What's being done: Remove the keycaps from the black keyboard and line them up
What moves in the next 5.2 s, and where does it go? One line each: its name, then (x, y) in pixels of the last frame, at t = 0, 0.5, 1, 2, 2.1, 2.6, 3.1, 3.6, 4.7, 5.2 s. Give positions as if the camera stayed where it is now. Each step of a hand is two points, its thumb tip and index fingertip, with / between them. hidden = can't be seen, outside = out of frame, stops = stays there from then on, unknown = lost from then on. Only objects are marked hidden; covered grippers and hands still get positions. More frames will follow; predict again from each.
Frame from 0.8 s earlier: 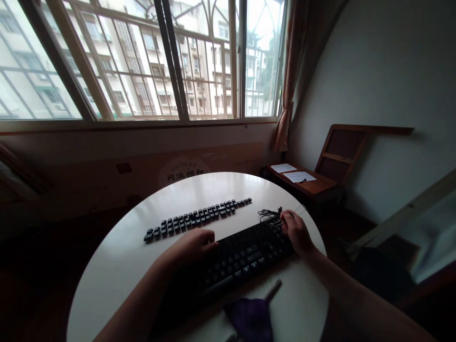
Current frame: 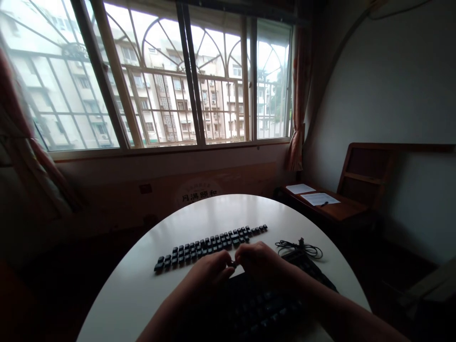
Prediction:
wire keycap puller: (239, 261) (239, 261) (240, 277) hidden hidden hidden hidden hidden hidden (305, 246)
black keyboard: (253, 306) (253, 306) (253, 306) (253, 306) (253, 306) (253, 306) (253, 306) (253, 306) (242, 307) (243, 308)
black keycap: (233, 264) (236, 261) (232, 264) (260, 241) (260, 242) (259, 242) (253, 239) stops
left hand: (232, 269)/(228, 269) (234, 264)/(230, 269) (236, 266)/(232, 274) (236, 275)/(238, 278) (236, 276)/(238, 279) (237, 279)/(238, 280) (237, 281)/(238, 282) (237, 281)/(238, 282) (236, 279)/(234, 278) (235, 279)/(234, 279)
right hand: (238, 258)/(235, 265) (241, 263)/(240, 269) (240, 264)/(231, 264) (262, 244)/(258, 242) (262, 246)/(258, 244) (263, 242)/(258, 241) (260, 242)/(252, 238) (262, 226)/(252, 222) unknown

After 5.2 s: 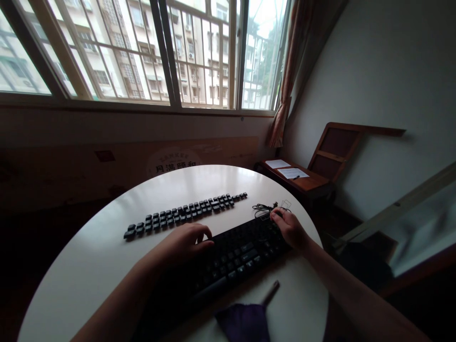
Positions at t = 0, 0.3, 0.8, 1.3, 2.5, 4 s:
wire keycap puller: (279, 210) (283, 209) (285, 205) (214, 216) (214, 237) hidden
black keyboard: (219, 265) (219, 264) (220, 263) (226, 258) stops
black keycap: hidden hidden (273, 213) (205, 219) (205, 225) (235, 203)
left hand: (212, 242)/(211, 242) (212, 242)/(211, 242) (212, 240)/(211, 240) (208, 224)/(209, 226) (214, 224)/(215, 230) (214, 240)/(214, 243)
right hand: (272, 213)/(272, 221) (275, 212)/(274, 220) (276, 201)/(276, 208) (213, 211)/(208, 219) (210, 231)/(203, 226) (238, 204)/(235, 202)

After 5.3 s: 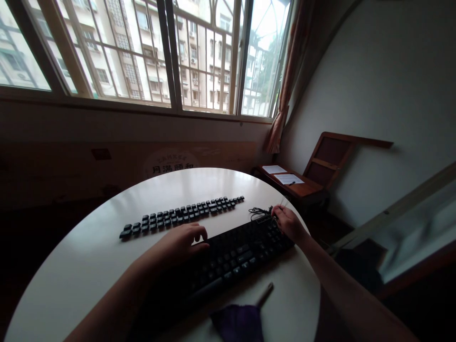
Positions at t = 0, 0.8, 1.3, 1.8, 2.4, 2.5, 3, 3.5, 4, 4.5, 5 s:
wire keycap puller: (279, 207) (279, 215) (288, 208) (223, 208) (229, 221) (229, 217) (215, 238) hidden hidden hidden hidden
black keyboard: (214, 266) (214, 267) (215, 266) (221, 266) (222, 261) stops
black keycap: hidden hidden (273, 216) (218, 217) (205, 226) (205, 226) (204, 227) (239, 198) (240, 204) stops
left hand: (206, 246)/(205, 243) (206, 247)/(205, 245) (205, 248)/(204, 245) (206, 247)/(206, 244) (211, 229)/(207, 236) (211, 229)/(204, 237) (210, 232)/(209, 238) (210, 231)/(208, 236) (211, 239)/(211, 242) stops
right hand: (274, 207)/(273, 216) (274, 216)/(273, 224) (278, 200)/(276, 209) (223, 205)/(221, 212) (220, 221)/(219, 225) (221, 217)/(221, 220) (211, 232)/(206, 230) (237, 203)/(236, 199) (242, 208)/(238, 204) (240, 206)/(238, 205) (241, 202)/(236, 200)

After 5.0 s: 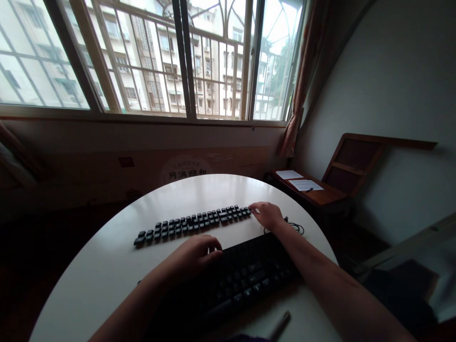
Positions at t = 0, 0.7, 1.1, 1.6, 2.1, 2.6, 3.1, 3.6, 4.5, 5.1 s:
wire keycap puller: hidden (298, 226) (302, 223) (301, 227) (318, 228) (271, 205) (227, 238) (238, 239) hidden hidden
black keycap: hidden hidden hidden hidden (298, 239) (263, 217) (222, 238) (220, 239) (244, 211) (256, 209)
left hand: (220, 254)/(222, 256) (217, 254)/(217, 253) (217, 258)/(216, 256) (215, 259)/(217, 255) (214, 258)/(217, 256) (213, 260)/(216, 257) (219, 244)/(220, 241) (221, 245)/(221, 245) (221, 239)/(224, 229) (221, 253)/(224, 257)
right hand: (254, 211)/(249, 208) (295, 223)/(290, 225) (295, 219)/(295, 229) (292, 227)/(294, 237) (308, 224)/(305, 234) (271, 198)/(269, 209) (225, 241)/(221, 242) (229, 240)/(227, 241) (244, 217)/(239, 212) (257, 215)/(253, 213)

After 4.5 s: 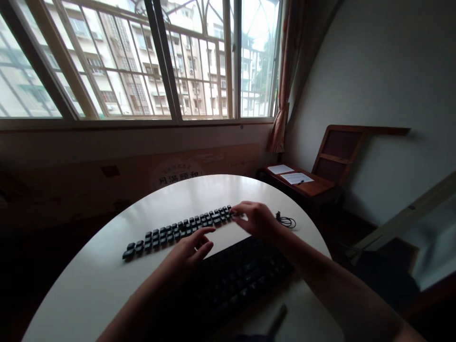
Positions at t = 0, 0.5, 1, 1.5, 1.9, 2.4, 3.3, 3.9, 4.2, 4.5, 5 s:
wire keycap puller: hidden hidden hidden hidden hidden hidden (320, 234) (312, 226) (307, 230) (302, 234) (323, 233)
black keyboard: (225, 280) (225, 280) (225, 280) (225, 280) (225, 280) (224, 285) (220, 294) stops
black keycap: (234, 213) (247, 208) stops
left hand: (213, 243)/(216, 233) (214, 257)/(218, 261) (214, 258)/(218, 261) (213, 258)/(218, 261) (209, 259)/(214, 257) (206, 270)/(214, 266) (198, 278)/(201, 276) (208, 274)/(201, 274) stops
right hand: (235, 218)/(230, 213) (250, 214)/(246, 212) (250, 212)/(247, 211) (249, 211)/(246, 210) (258, 208)/(258, 207) (274, 222)/(276, 222) (311, 237)/(309, 230) (304, 225)/(305, 231) (301, 230)/(303, 236) (296, 236)/(298, 240) (314, 233)/(309, 236)

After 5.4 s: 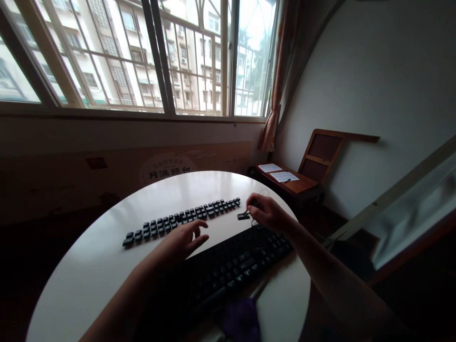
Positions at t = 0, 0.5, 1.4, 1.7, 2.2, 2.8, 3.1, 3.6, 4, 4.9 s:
wire keycap puller: (252, 207) (214, 224) (212, 225) (214, 230) (253, 211) (253, 214) (252, 214) (251, 214) (251, 214) (282, 172)
black keycap: (242, 217) (204, 230) (200, 228) (203, 230) (234, 192) (243, 203) (243, 203) (242, 203) (242, 202) (245, 205)
left hand: (208, 236)/(207, 231) (204, 232)/(206, 227) (205, 229)/(205, 228) (206, 231)/(206, 230) (203, 227)/(199, 231) (206, 239)/(201, 245) (206, 239)/(201, 245) (206, 239)/(201, 245) (205, 239)/(201, 245) (194, 230)/(189, 235)
right hand: (249, 210)/(249, 211) (215, 231)/(211, 232) (214, 228)/(208, 227) (213, 232)/(209, 231) (238, 198)/(235, 194) (245, 205)/(244, 203) (243, 206)/(243, 203) (243, 206)/(242, 204) (243, 206)/(243, 204) (288, 154)/(269, 169)

